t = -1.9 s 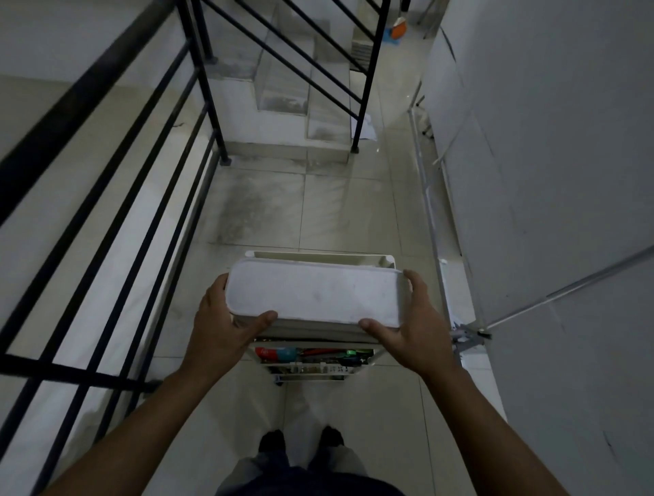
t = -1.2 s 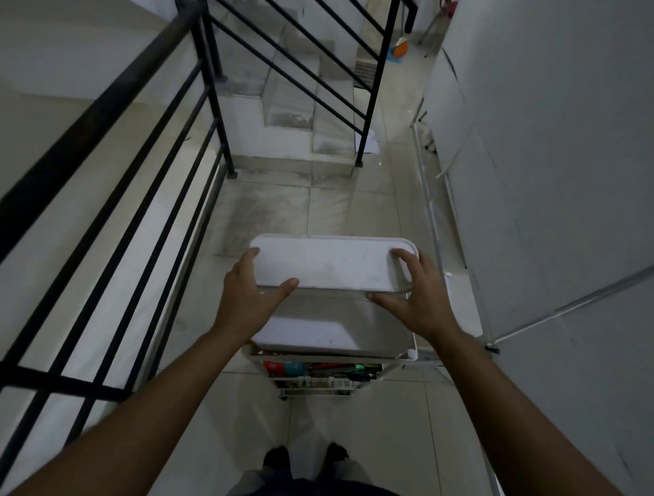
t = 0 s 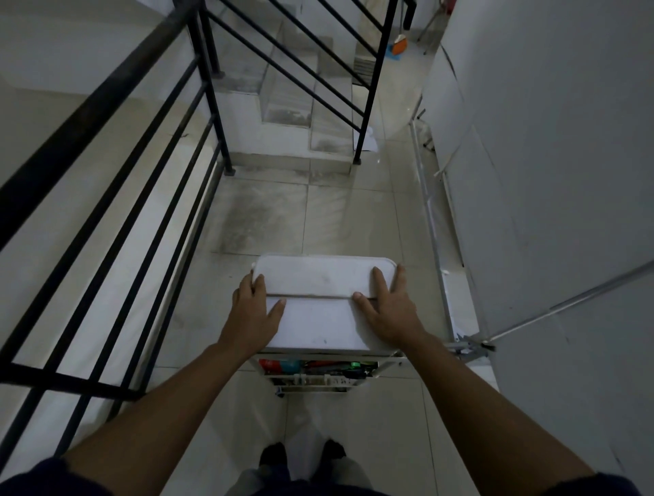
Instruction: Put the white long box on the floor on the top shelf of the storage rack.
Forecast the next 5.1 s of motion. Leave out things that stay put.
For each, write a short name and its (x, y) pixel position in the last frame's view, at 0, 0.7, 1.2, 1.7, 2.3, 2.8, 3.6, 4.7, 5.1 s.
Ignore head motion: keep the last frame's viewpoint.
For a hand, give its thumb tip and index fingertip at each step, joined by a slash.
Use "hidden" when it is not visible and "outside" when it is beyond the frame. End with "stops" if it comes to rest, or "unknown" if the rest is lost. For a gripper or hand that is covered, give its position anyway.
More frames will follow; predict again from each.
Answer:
long off-white lidded box: (324, 277) (323, 276) (323, 276) (323, 275) (325, 274) (327, 274) (347, 276) (371, 265) (380, 272)
long white lidded box: (323, 322) (323, 322) (323, 322) (322, 323) (324, 322) (326, 321) (341, 325) (355, 305) (360, 312)
white tiered storage rack on wheels: (321, 368) (321, 368) (321, 368) (319, 367) (313, 367) (319, 368) (333, 371) (338, 341) (334, 342)
left hand: (282, 299)/(258, 274) (263, 312)/(252, 294) (272, 339)/(261, 316) (265, 355)/(251, 325) (258, 354)/(246, 343) (254, 352)/(248, 343) (269, 341)/(262, 332) (288, 305)/(292, 299) (291, 303)/(287, 308)
right hand: (357, 295)/(377, 269) (381, 307)/(392, 290) (370, 336)/(386, 311) (387, 359)/(408, 340) (398, 356)/(400, 344) (398, 349)/(394, 344) (416, 362)/(405, 357) (418, 356)/(414, 354) (423, 377)/(410, 371)

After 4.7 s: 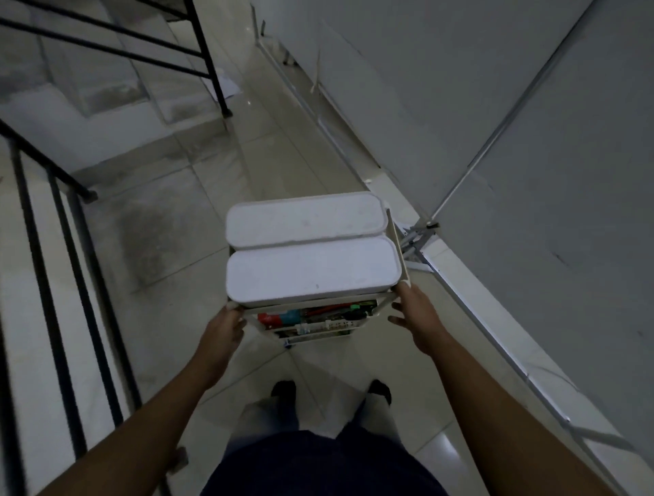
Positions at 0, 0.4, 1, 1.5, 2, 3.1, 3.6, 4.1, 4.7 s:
long off-white lidded box: (307, 220) (319, 222) (388, 221) (466, 226) (546, 228) (599, 222) (607, 221) (627, 225) (640, 219)
long white lidded box: (314, 269) (322, 273) (378, 269) (446, 270) (515, 264) (557, 251) (568, 254) (584, 253) (598, 249)
white tiered storage rack on wheels: (318, 313) (314, 316) (360, 310) (420, 305) (481, 295) (510, 271) (519, 275) (534, 274) (545, 271)
left hand: (248, 311)/(249, 301) (250, 306)/(249, 314) (294, 283)/(301, 290) (364, 261)/(365, 271) (440, 232)/(429, 249) (485, 206)/(484, 223) (486, 223)/(491, 232) (507, 212)/(498, 224) (515, 210)/(509, 221)
right hand: (395, 280)/(390, 279) (408, 294)/(394, 296) (453, 321)/(437, 321) (517, 338)/(498, 335) (570, 342)/(556, 333) (596, 332)/(579, 325) (624, 331)/(606, 323) (623, 333)/(607, 327) (641, 330)/(622, 322)

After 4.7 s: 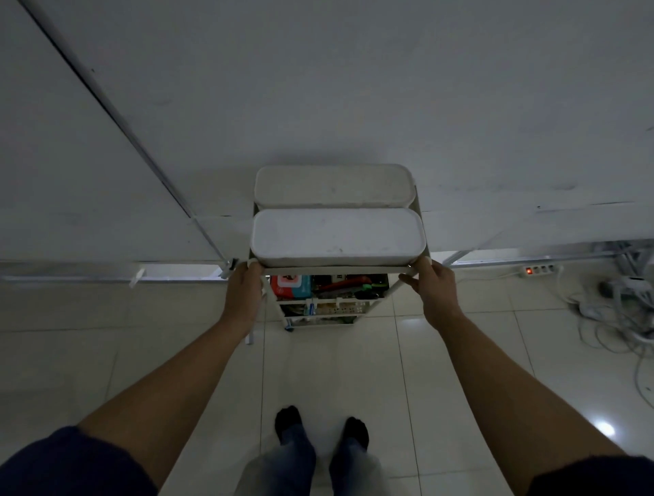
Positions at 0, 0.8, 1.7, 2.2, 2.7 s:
long off-white lidded box: (334, 186) (340, 184) (344, 169) hidden hidden
long white lidded box: (338, 235) (342, 229) (346, 205) (347, 187) (347, 188)
white tiered storage rack on wheels: (329, 287) (342, 284) (335, 287) stops
left hand: (256, 263)/(264, 274) (277, 276)/(251, 249) (281, 288)/(278, 282) (280, 300)/(280, 293) (281, 297)/(280, 298)
right hand: (416, 260)/(403, 266) (427, 261)/(434, 242) (399, 285)/(397, 281) (391, 290)/(389, 284) (390, 291)/(389, 286)

